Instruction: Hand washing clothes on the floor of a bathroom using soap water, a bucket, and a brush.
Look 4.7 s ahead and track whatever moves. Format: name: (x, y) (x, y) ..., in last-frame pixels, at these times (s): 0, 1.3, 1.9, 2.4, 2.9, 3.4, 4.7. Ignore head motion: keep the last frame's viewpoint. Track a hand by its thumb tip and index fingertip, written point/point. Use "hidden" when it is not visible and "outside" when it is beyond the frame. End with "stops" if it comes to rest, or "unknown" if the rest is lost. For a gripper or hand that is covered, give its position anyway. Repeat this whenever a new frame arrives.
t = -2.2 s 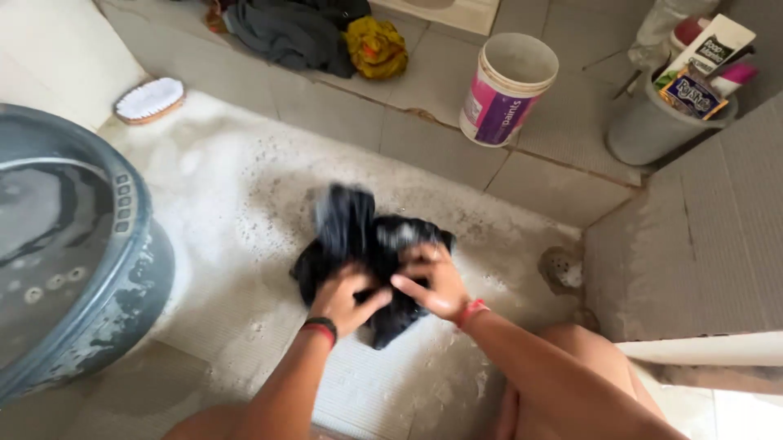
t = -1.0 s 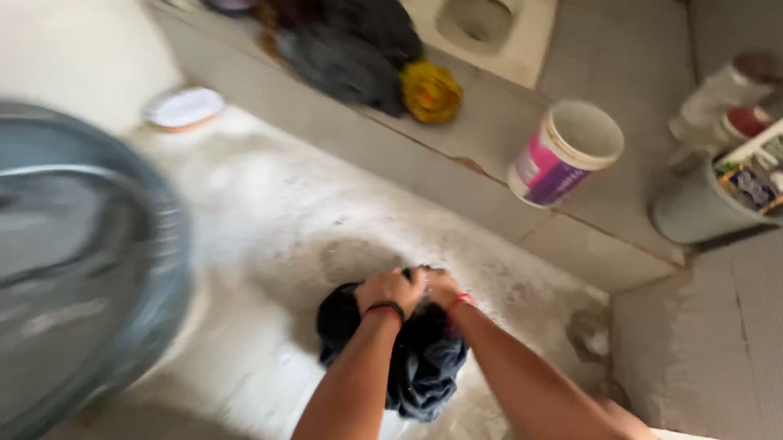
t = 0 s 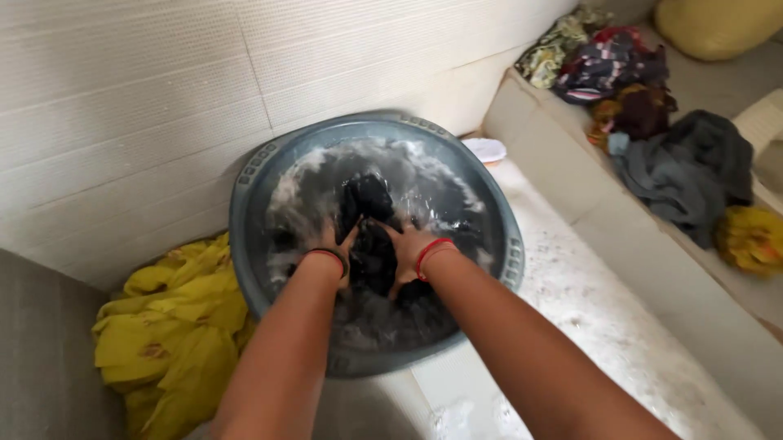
black garment: (371, 244) (389, 218) (398, 255) (392, 219) (398, 268) (374, 214) (570, 313)
left hand: (339, 279)/(356, 243) (376, 264)/(374, 219) (382, 219)/(374, 208) (368, 257)/(368, 227) (360, 267)/(360, 257) (354, 251)/(339, 179) (537, 255)/(529, 247)
right hand: (395, 300)/(377, 224) (401, 265)/(400, 228) (442, 207)/(439, 206) (402, 278)/(397, 243) (404, 262)/(408, 249) (383, 261)/(389, 180) (637, 323)/(631, 290)

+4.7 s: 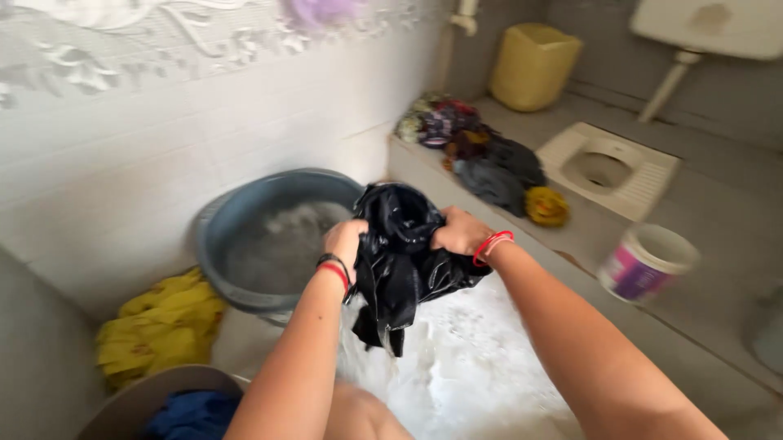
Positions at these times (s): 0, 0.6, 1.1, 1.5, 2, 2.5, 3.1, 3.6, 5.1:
black garment: (401, 257) (485, 343) (483, 371) (490, 385) (491, 367) (483, 391) (495, 403) (505, 366) (491, 367)
left hand: (363, 224)/(364, 225) (489, 317)/(474, 310) (493, 312)/(473, 312) (501, 340)/(487, 334) (515, 310)/(497, 312) (447, 328)/(422, 341) (509, 358)/(495, 354) (510, 321)/(498, 325) (500, 300)/(487, 313)
right hand: (435, 244)/(433, 230) (511, 336)/(511, 330) (506, 315)/(511, 314) (501, 345)/(504, 337) (516, 314)/(517, 311) (548, 336)/(565, 339) (514, 355)/(516, 347) (515, 328)/(524, 331) (504, 316)/(501, 315)

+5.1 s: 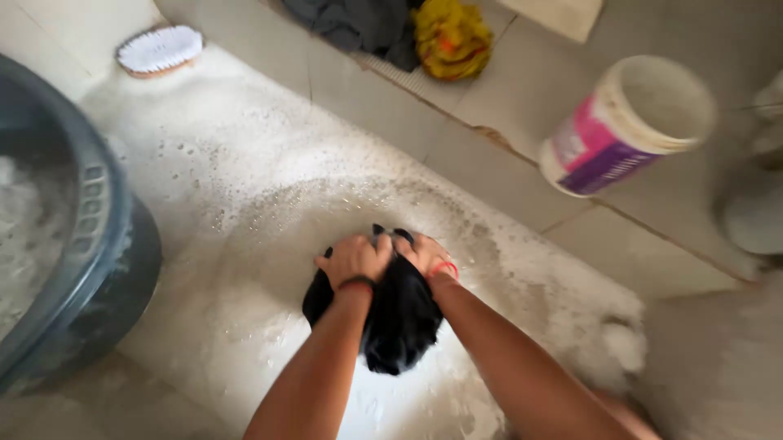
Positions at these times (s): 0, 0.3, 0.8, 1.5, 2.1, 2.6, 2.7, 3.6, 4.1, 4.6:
black garment: (389, 306) (384, 303) (396, 309) (403, 327) (396, 317) (388, 230) (395, 197) (389, 14) (350, 31) (350, 31)
left hand: (382, 237)/(370, 252) (383, 258)/(363, 258) (318, 232)/(315, 245) (405, 274)/(388, 263) (380, 363)/(371, 271) (378, 271)/(359, 243) (385, 229)/(367, 204) (383, 81)/outside (262, 175)/(249, 132) outside
right hand: (395, 244)/(393, 238) (396, 272)/(400, 257) (477, 233)/(468, 249) (411, 258)/(410, 255) (430, 373)/(436, 271) (426, 259)/(428, 233) (440, 223)/(444, 191) (448, 69)/(443, 6) (284, 160)/(258, 142) outside

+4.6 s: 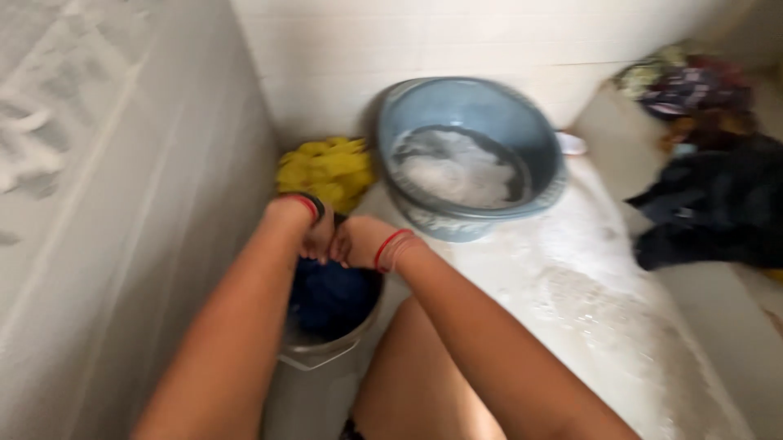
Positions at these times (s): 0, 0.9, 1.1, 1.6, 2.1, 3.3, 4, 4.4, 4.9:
black garment: (716, 210) (716, 210) (716, 210) (716, 210) (716, 210) (716, 210) (716, 210) (716, 210) (761, 355)
blue garment: (330, 297) (301, 277) (298, 255) (316, 228) (328, 266) (331, 235) (586, 375) (586, 412) (619, 424)
left hand: (321, 264)/(317, 256) (314, 269)/(306, 258) (297, 219)/(308, 225) (256, 222)/(297, 251) (271, 219)/(305, 201) (279, 207)/(309, 198) (561, 308)/(535, 273) (580, 365)/(569, 336) (687, 316)/(623, 268)
right hand: (348, 261)/(336, 258) (316, 306)/(313, 223) (315, 258)/(310, 212) (347, 212)/(334, 174) (367, 231)/(340, 237) (358, 204)/(335, 204) (631, 362)/(586, 340) (630, 427)/(658, 438) (745, 352)/(720, 394)

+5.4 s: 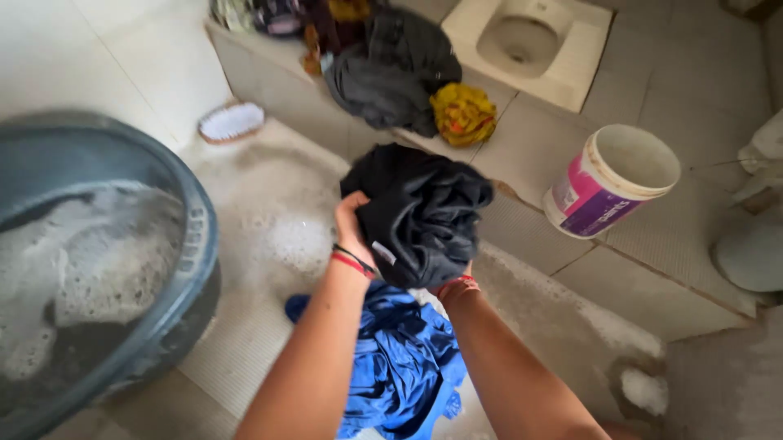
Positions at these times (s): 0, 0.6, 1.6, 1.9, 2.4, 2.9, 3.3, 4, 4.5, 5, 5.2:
black garment: (416, 214) (455, 172) (536, 89) (493, 168) stops
blue garment: (394, 361) (394, 361) (394, 361) (394, 361) (379, 365) (388, 357) (399, 349) (400, 348) (398, 354) (395, 317) (398, 299)
left hand: (367, 201)/(374, 206) (387, 156)/(414, 136) (488, 136)/(497, 131) (462, 183)/(467, 170) (382, 309)/(383, 310) (389, 311)/(367, 302) (399, 293)/(378, 282) (409, 313)/(385, 302) (393, 297)/(377, 291) (395, 271)/(378, 254) (413, 311)/(403, 302)
right hand: (454, 210)/(410, 212) (538, 178)/(487, 156) (496, 152)/(482, 155) (440, 234)/(436, 225) (388, 316)/(390, 305) (399, 311)/(406, 302) (402, 299)/(417, 283) (416, 311)/(413, 299) (400, 303)/(406, 296) (404, 275)/(421, 260) (419, 300)/(416, 303)

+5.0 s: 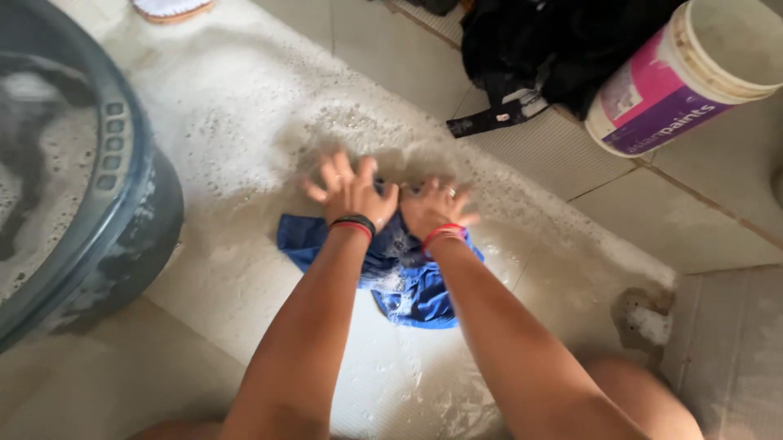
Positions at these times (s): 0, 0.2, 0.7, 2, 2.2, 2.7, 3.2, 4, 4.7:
blue garment: (389, 263) (393, 241) (383, 261) hidden hidden hidden hidden (394, 144) (449, 406)
left hand: (392, 189)/(371, 166) (413, 243)/(401, 232) (398, 197)/(378, 185) (402, 154)/(393, 138) (329, 141)/(323, 117) (310, 182)/(307, 161) (360, 259)/(363, 220) (409, 198)/(407, 163) (394, 232)/(393, 181)
right hand: (404, 193)/(425, 173) (420, 232)/(416, 232) (411, 198)/(415, 180) (412, 123)/(381, 134) (407, 75)/(388, 94) (510, 91)/(510, 90) (412, 231)/(397, 199) (408, 198)/(429, 169) (411, 238)/(415, 190)

